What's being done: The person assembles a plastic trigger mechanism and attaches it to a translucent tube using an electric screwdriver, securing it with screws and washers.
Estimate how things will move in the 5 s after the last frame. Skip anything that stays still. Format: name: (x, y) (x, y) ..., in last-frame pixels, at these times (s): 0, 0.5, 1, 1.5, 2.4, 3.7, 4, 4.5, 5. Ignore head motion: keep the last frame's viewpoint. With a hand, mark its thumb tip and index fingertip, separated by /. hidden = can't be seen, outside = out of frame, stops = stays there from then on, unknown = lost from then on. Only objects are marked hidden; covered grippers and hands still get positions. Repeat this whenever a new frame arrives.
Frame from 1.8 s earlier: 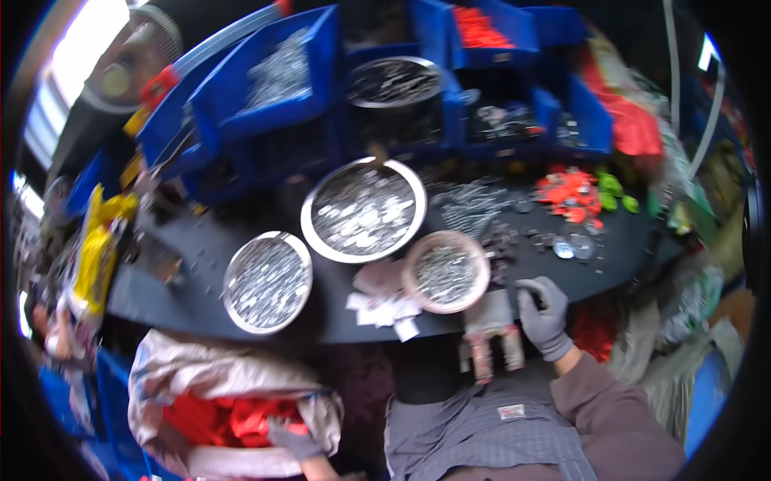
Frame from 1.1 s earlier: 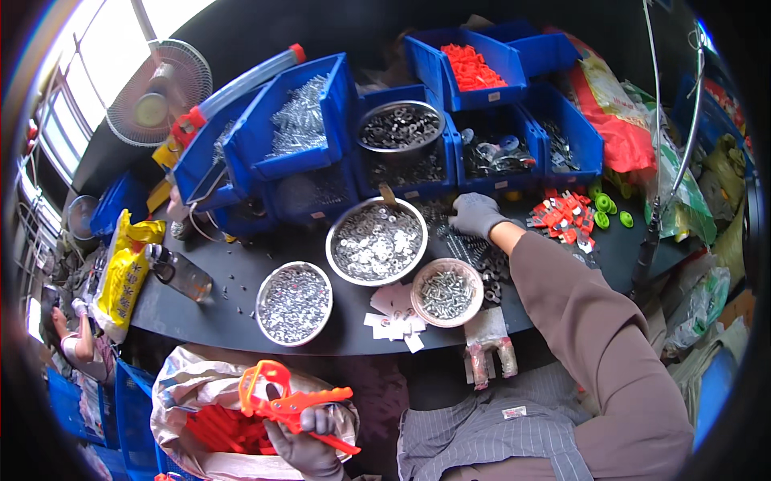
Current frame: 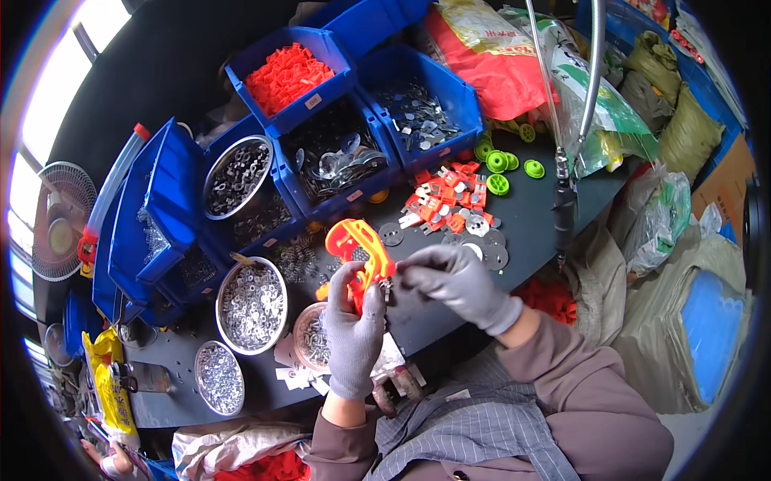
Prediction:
orange plastic trigger mechanism: (361, 262) (368, 230) (374, 241) (328, 276) (376, 306) (409, 289) (316, 309) (250, 335) (263, 330)
long metal rod tool: hidden hidden hidden hidden hidden (589, 260) (479, 325) (427, 337) (408, 334)
small orange clip with metal blade: hidden (450, 185) (417, 267) (337, 254) hidden hidden hidden hidden hidden
left hand: (373, 286)/(359, 264) (377, 242)/(374, 232) (396, 249)/(377, 228) (337, 279)/(333, 242) (379, 345)/(375, 300) (429, 318)/(409, 282) (340, 325)/(311, 275) (301, 349)/(247, 319) (314, 349)/(270, 306)
right hand: (407, 269)/(399, 259) (459, 195)/(454, 183) (419, 287)/(412, 259) (380, 271)/(355, 249) (389, 287)/(382, 283) (589, 303)/(574, 298) (532, 336)/(497, 325) (483, 352)/(446, 342) (444, 351)/(415, 330)

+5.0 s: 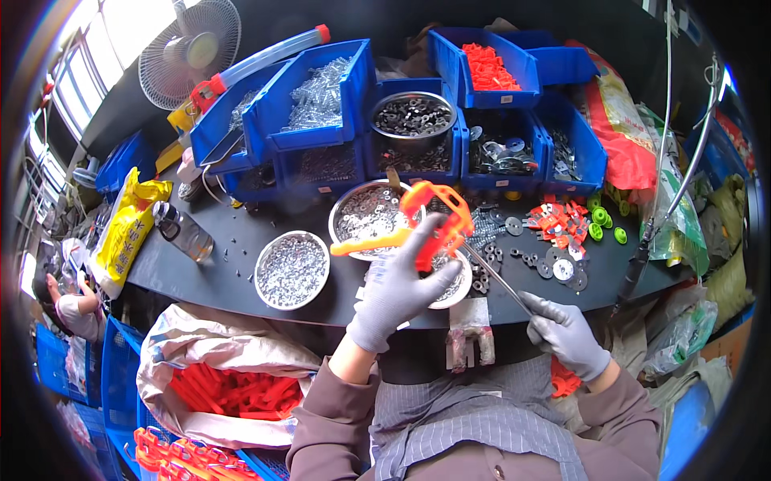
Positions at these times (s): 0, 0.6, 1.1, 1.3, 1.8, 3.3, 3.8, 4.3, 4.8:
orange plastic trigger mechanism: (426, 228) (461, 286) (467, 387) (460, 370) (467, 376) (462, 394) stops
long metal rod tool: (516, 296) (515, 333) hidden hidden hidden hidden hidden hidden hidden
flat metal disc: hidden hidden hidden hidden hidden hidden hidden (529, 306) (474, 352)
left hand: (456, 267)/(432, 216) (480, 351)/(461, 277) (469, 411)/(486, 388) (460, 399)/(467, 383) (473, 247)/(469, 237) (482, 376)/(471, 331) stops
right hand: (536, 321)/(523, 294) (520, 341)/(500, 313) (461, 370)/(461, 368) (461, 372)/(461, 365) (553, 379)/(565, 368) (488, 218)/(484, 205) (525, 262)/(529, 255) (538, 323)/(534, 305) (486, 371)/(483, 357)

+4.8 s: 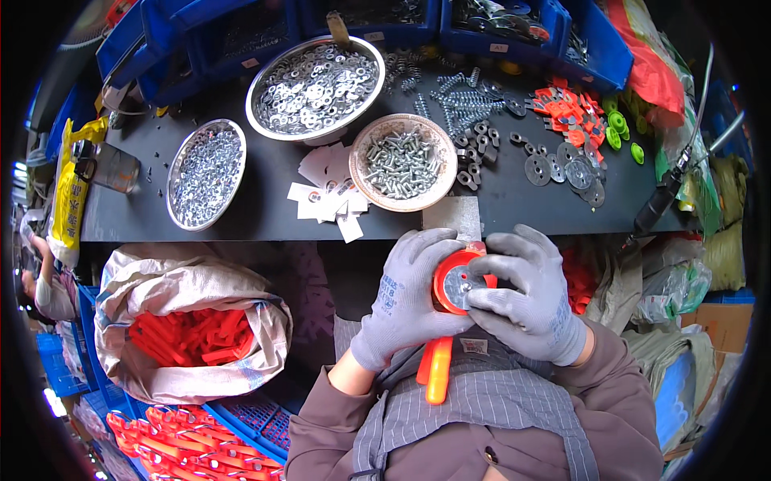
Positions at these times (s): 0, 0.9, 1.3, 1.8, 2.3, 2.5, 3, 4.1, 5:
orange plastic trigger mechanism: (441, 349) (447, 336) (447, 336) (440, 344) (436, 314) (436, 311) (446, 318) (453, 309) (453, 309)
round orange plastic cup: (461, 283) (462, 282) (462, 282) (460, 279) (477, 179) (487, 189) (487, 189) (487, 189) (500, 180)
flat metal disc: (461, 286) (462, 282) (462, 282) (456, 281) (470, 180) (486, 194) (486, 194) (486, 194) (496, 183)
black electric screwdriver: (659, 202) (655, 185) (655, 203) stops
left hand: (468, 315)/(460, 245) (403, 191)/(405, 168) (451, 328)/(431, 244) (464, 311)/(451, 241) (469, 206)/(473, 135) (445, 236)/(461, 186) (455, 292)/(451, 276) (245, 44)/(242, 39) (421, 88)/(424, 80)
right hand: (477, 313)/(475, 295) (639, 186)/(663, 187) (522, 324)/(530, 280) (480, 320)/(479, 284) (490, 272)/(466, 273) (484, 260)/(463, 268) (485, 267)/(468, 288) (535, 280)/(526, 269) (497, 213)/(506, 201)

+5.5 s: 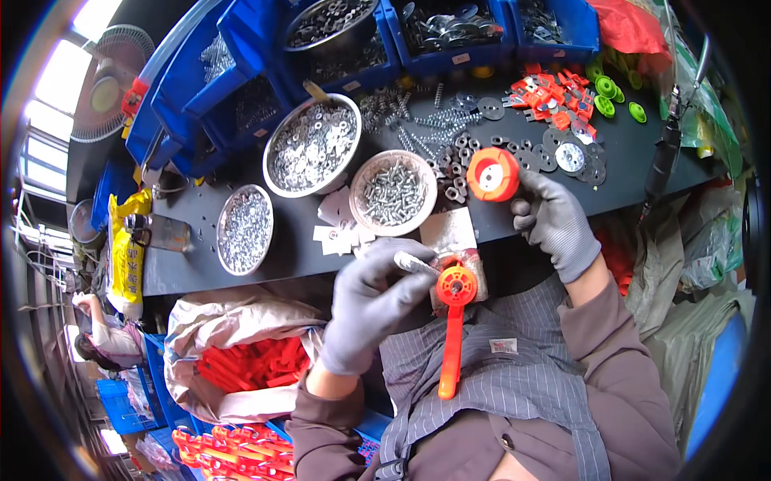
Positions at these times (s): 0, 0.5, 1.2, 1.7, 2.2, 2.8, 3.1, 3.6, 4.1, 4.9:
orange plastic trigger mechanism: (455, 315) (452, 324) (455, 329) (454, 345) (449, 348) (450, 348) (452, 336) stops
round orange plastic cup: (493, 174) (491, 175) (473, 242) (461, 288) stops
flat metal disc: (490, 178) (490, 177) (473, 195) (490, 189) (459, 291) stops
black electric screwdriver: (661, 168) (661, 168) (661, 168) (661, 168) (661, 168) (661, 168) (674, 150) (655, 187) (641, 245) (630, 244)
left hand: (430, 280)/(427, 255) (471, 300)/(459, 266) (474, 311)/(461, 262) (476, 317)/(451, 258) (475, 314)/(454, 253) (472, 315)/(449, 250) (411, 258)/(399, 227) (400, 194)/(397, 187) (421, 249)/(427, 233) (448, 311)/(449, 291)
right hand: (524, 170)/(516, 176) (523, 169)/(533, 180) (511, 262)/(499, 242) (497, 205)/(496, 176) (498, 307)/(468, 299) (516, 294)/(492, 277) (654, 145)/(685, 140) (633, 194)/(646, 168) (685, 286)/(679, 127) (676, 245)/(640, 136)

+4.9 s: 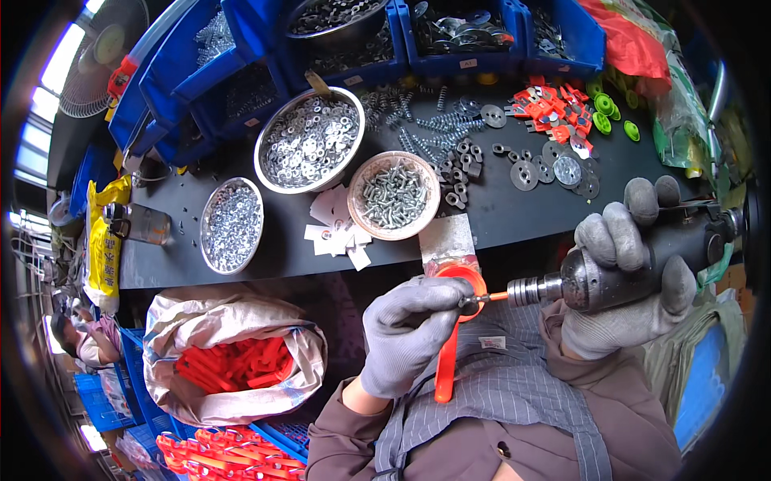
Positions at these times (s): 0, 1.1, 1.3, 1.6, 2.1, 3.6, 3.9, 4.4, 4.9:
orange plastic trigger mechanism: (449, 346) (456, 324) (458, 324) (452, 330) (441, 342) (437, 352) stops
black electric screwdriver: (638, 262) (593, 259) (584, 259) (521, 288) (601, 268) (614, 303) (617, 298) stops
small silver screw: (469, 301) (451, 278) (440, 271) (403, 273) hidden hidden hidden hidden hidden
left hand: (453, 318)/(456, 298) (471, 355)/(472, 302) (474, 357)/(475, 303) (473, 353)/(471, 305) (460, 329)/(458, 304) (426, 315)/(436, 298) (438, 319)/(445, 306) (437, 315)/(445, 302) (439, 316)/(451, 298)
right hand: (679, 266)/(653, 166) (600, 267)/(597, 176) (571, 295)/(577, 178) (470, 302)/(492, 198) (533, 290)/(527, 158) (651, 320)/(623, 165) (656, 310)/(636, 172) (663, 325)/(653, 180) (652, 318)/(645, 182)

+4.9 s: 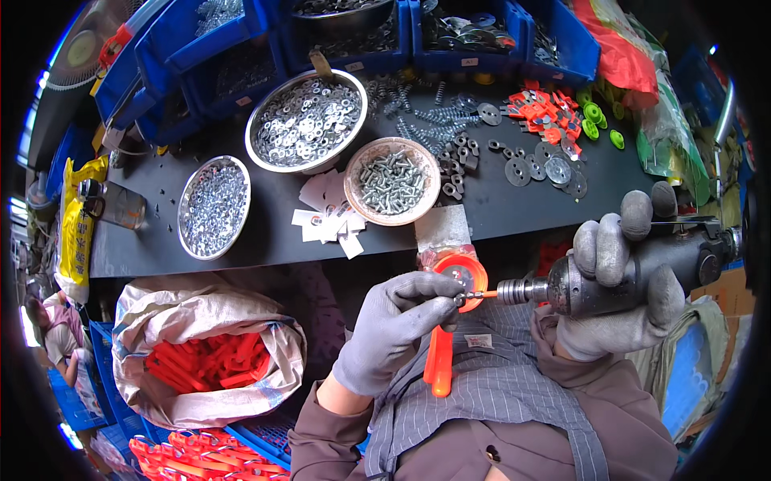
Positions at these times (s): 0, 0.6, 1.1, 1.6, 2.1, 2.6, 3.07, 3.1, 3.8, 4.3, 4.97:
black electric screwdriver: (632, 272) (635, 271) (630, 270) (644, 266) (625, 272) (625, 268) (596, 276) (597, 276) (573, 268) (618, 237) (650, 173)
small silver screw: (461, 296) (464, 293) (463, 293) (443, 304) (454, 304) (446, 319) (449, 289) (446, 290) hidden hidden hidden
left hand: (444, 303)/(455, 285) (448, 299)/(457, 285) (452, 297)/(460, 284) (430, 311)/(440, 287) (436, 304)/(450, 290) (441, 337)/(457, 304) (380, 332)/(379, 299) (383, 332)/(383, 304) (450, 379)/(451, 382) (317, 137)/(310, 131) (401, 199)/(400, 198)
right hand: (665, 283)/(649, 169) (665, 285)/(651, 174) (657, 279)/(646, 173) (690, 268)/(674, 170) (661, 287)/(646, 173) (669, 267)/(642, 172) (589, 293)/(595, 193) (582, 301)/(591, 196) (490, 301)/(496, 195) (598, 237)/(611, 220) (594, 140)/(598, 118)

